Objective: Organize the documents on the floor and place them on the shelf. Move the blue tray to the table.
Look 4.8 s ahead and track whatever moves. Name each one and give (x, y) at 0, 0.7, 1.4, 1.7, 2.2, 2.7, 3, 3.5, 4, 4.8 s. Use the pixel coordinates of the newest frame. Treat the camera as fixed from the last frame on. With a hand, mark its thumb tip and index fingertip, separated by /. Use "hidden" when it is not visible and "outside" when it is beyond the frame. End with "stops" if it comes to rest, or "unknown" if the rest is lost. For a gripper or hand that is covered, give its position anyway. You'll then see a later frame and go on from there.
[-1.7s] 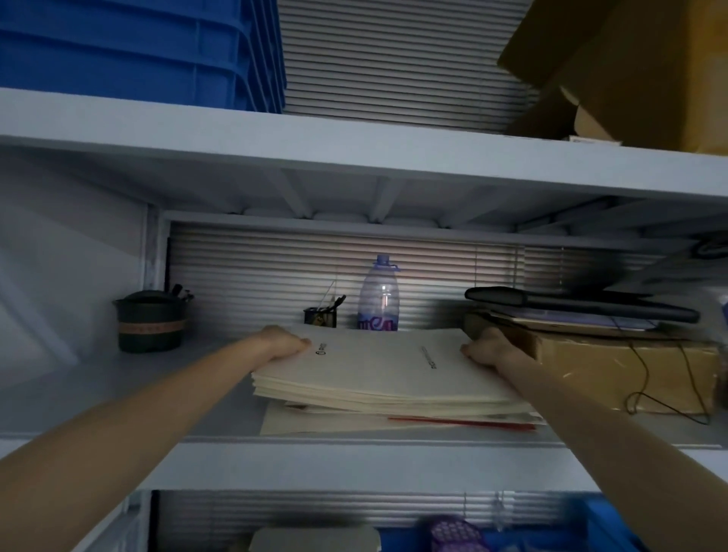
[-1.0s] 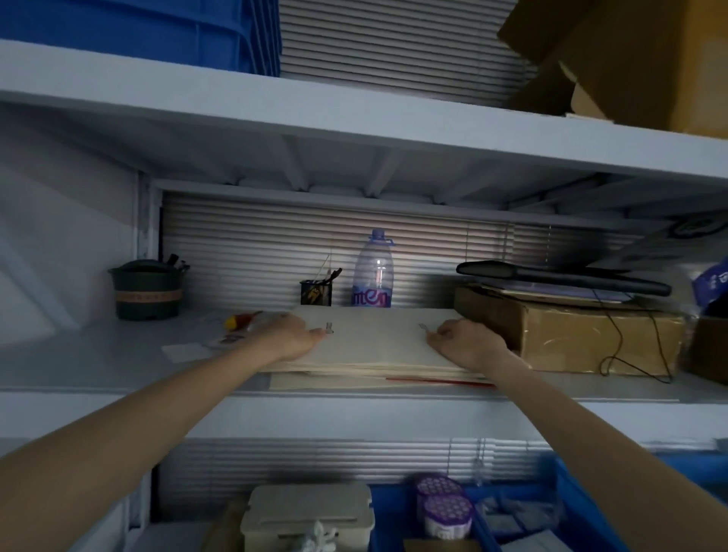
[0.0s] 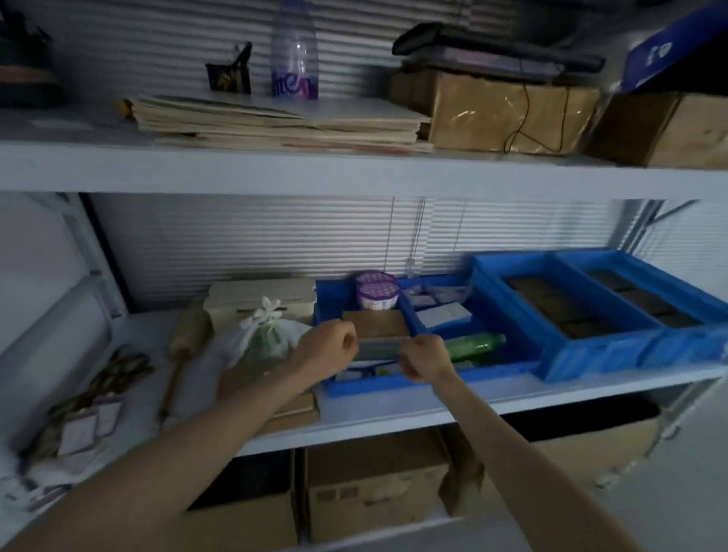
shallow blue tray with purple-lidded tubs: (366, 336) (372, 326) (396, 388) (396, 406) (389, 400) (443, 511) outside hidden hidden hidden
left hand: (353, 341)/(350, 348) (345, 363)/(341, 370) (374, 383)/(375, 389) (365, 374)/(364, 376) (364, 327)/(364, 329) (412, 391)/(414, 392) outside unknown
right hand: (407, 352)/(409, 360) (378, 366)/(380, 375) (438, 447)/(432, 456) (444, 480)/(434, 487) (447, 481)/(435, 486) outside unknown

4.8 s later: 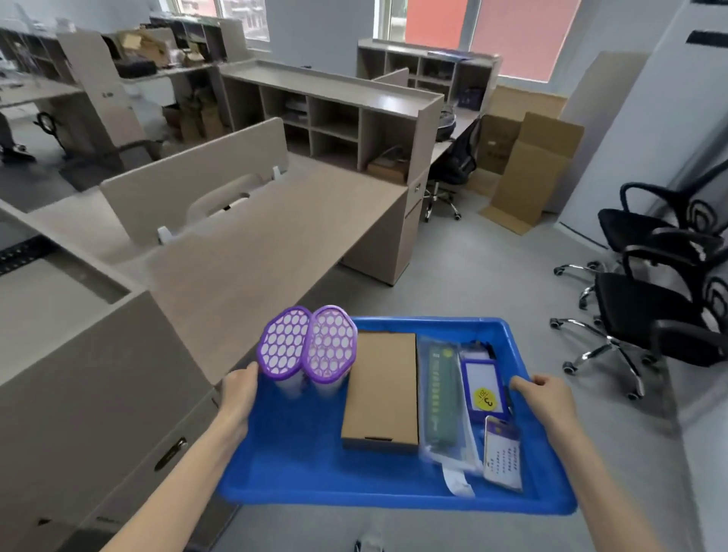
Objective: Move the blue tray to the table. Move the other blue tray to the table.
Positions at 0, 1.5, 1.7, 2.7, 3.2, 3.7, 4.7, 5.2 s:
shallow blue tray with purple-lidded tubs: (390, 412) (337, 176) (335, 180) (327, 176) (325, 190) hidden hidden hidden
left hand: (263, 362)/(270, 374) (290, 203)/(296, 206) (291, 203)/(295, 207) (289, 205)/(296, 212) (441, 294)/(442, 290) (511, 394)/(508, 386) outside unknown
right hand: (511, 386)/(520, 402) (355, 158)/(362, 159) (349, 163)/(354, 165) (343, 166)/(342, 162) (364, 267)/(367, 264) (356, 371)/(361, 367) outside unknown

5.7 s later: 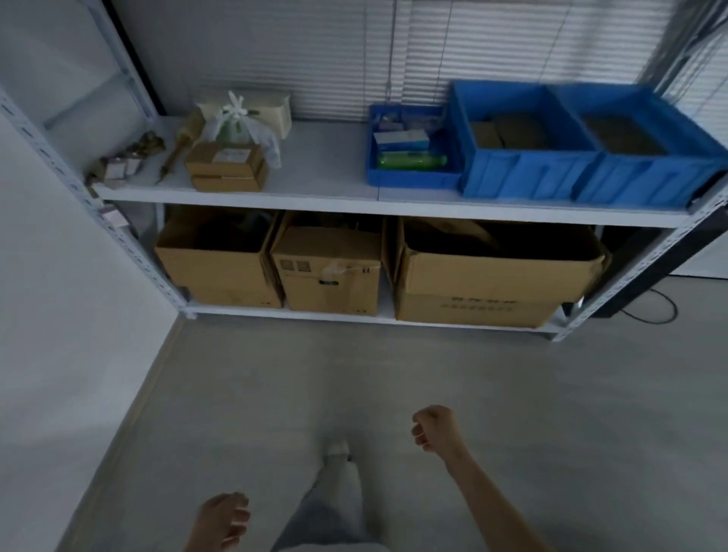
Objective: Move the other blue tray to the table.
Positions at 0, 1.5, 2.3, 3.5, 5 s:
shallow blue tray with green bottle: (412, 148) (410, 144) (393, 188) (435, 390) hidden
left hand: (247, 506)/(253, 515) (372, 154)/(362, 153) (374, 145)/(373, 141) (477, 292)/(456, 291) unknown
right hand: (419, 424)/(415, 428) (420, 181)/(418, 185) (422, 232)/(419, 234) outside unknown

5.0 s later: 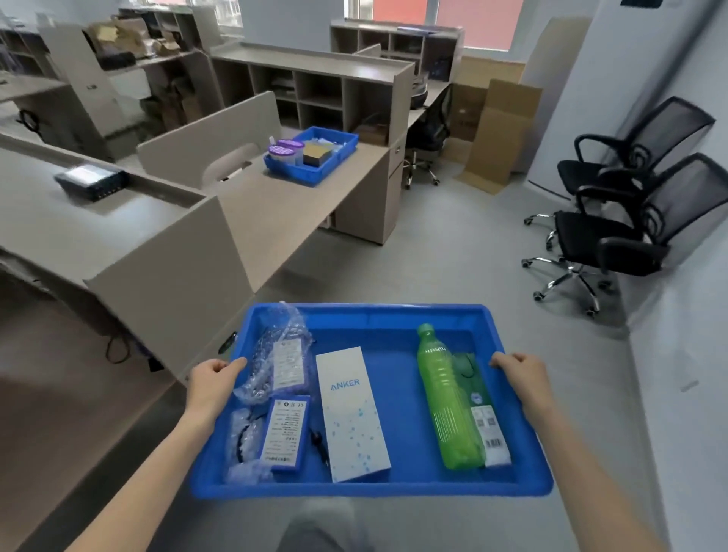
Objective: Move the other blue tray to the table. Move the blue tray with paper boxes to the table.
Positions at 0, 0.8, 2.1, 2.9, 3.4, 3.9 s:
shallow blue tray with green bottle: (372, 398) (353, 189) (248, 183) (259, 178) hidden hidden
left hand: (247, 359)/(235, 374) (280, 211)/(279, 211) (203, 219)/(208, 218) (282, 234)/(278, 232) (469, 293)/(468, 290) (432, 510)/(430, 504)
right hand: (489, 365)/(501, 375) (394, 172)/(400, 170) (274, 169)/(278, 169) (286, 182)/(285, 183) (344, 315)/(348, 313) (299, 361)/(300, 354)

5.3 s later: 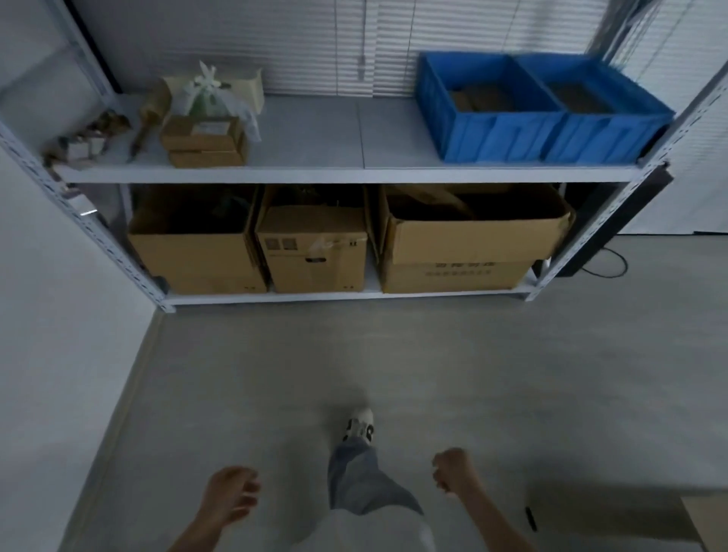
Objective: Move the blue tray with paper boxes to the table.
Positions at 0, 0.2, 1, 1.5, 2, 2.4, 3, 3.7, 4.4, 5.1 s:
deep blue tray with paper boxes: (487, 106) (487, 106) (474, 132) (473, 140) (470, 184) (470, 212) (473, 231) (588, 434) outside outside
right hand: (440, 467)/(439, 474) (414, 336)/(415, 336) (500, 129)/(499, 136) (503, 109)/(502, 121) (527, 146)/(521, 155) (541, 155)/(536, 161) (529, 199)/(529, 211) outside unknown

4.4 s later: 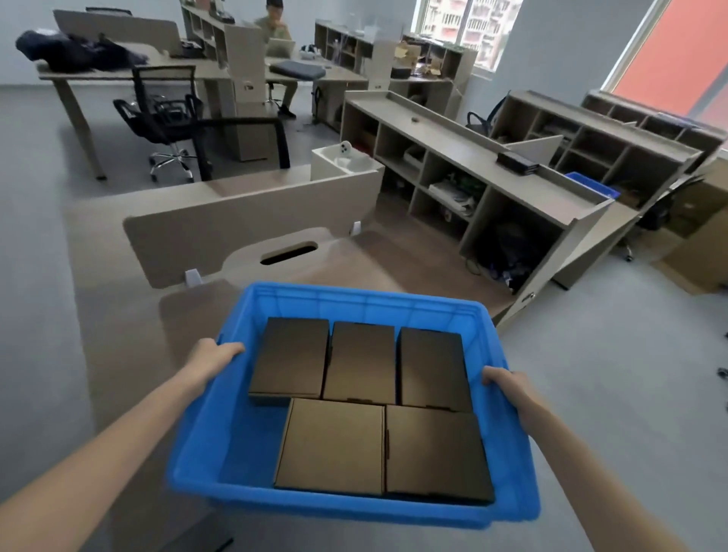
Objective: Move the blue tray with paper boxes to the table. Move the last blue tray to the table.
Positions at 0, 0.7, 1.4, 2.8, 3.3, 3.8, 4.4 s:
deep blue tray with paper boxes: (358, 404) (427, 293) (416, 259) hidden hidden hidden hidden
left hand: (246, 349)/(230, 360) (347, 293)/(339, 306) (358, 261)/(351, 273) outside outside unknown
right hand: (477, 384)/(485, 388) (479, 255)/(477, 263) (454, 229)/(455, 231) unknown

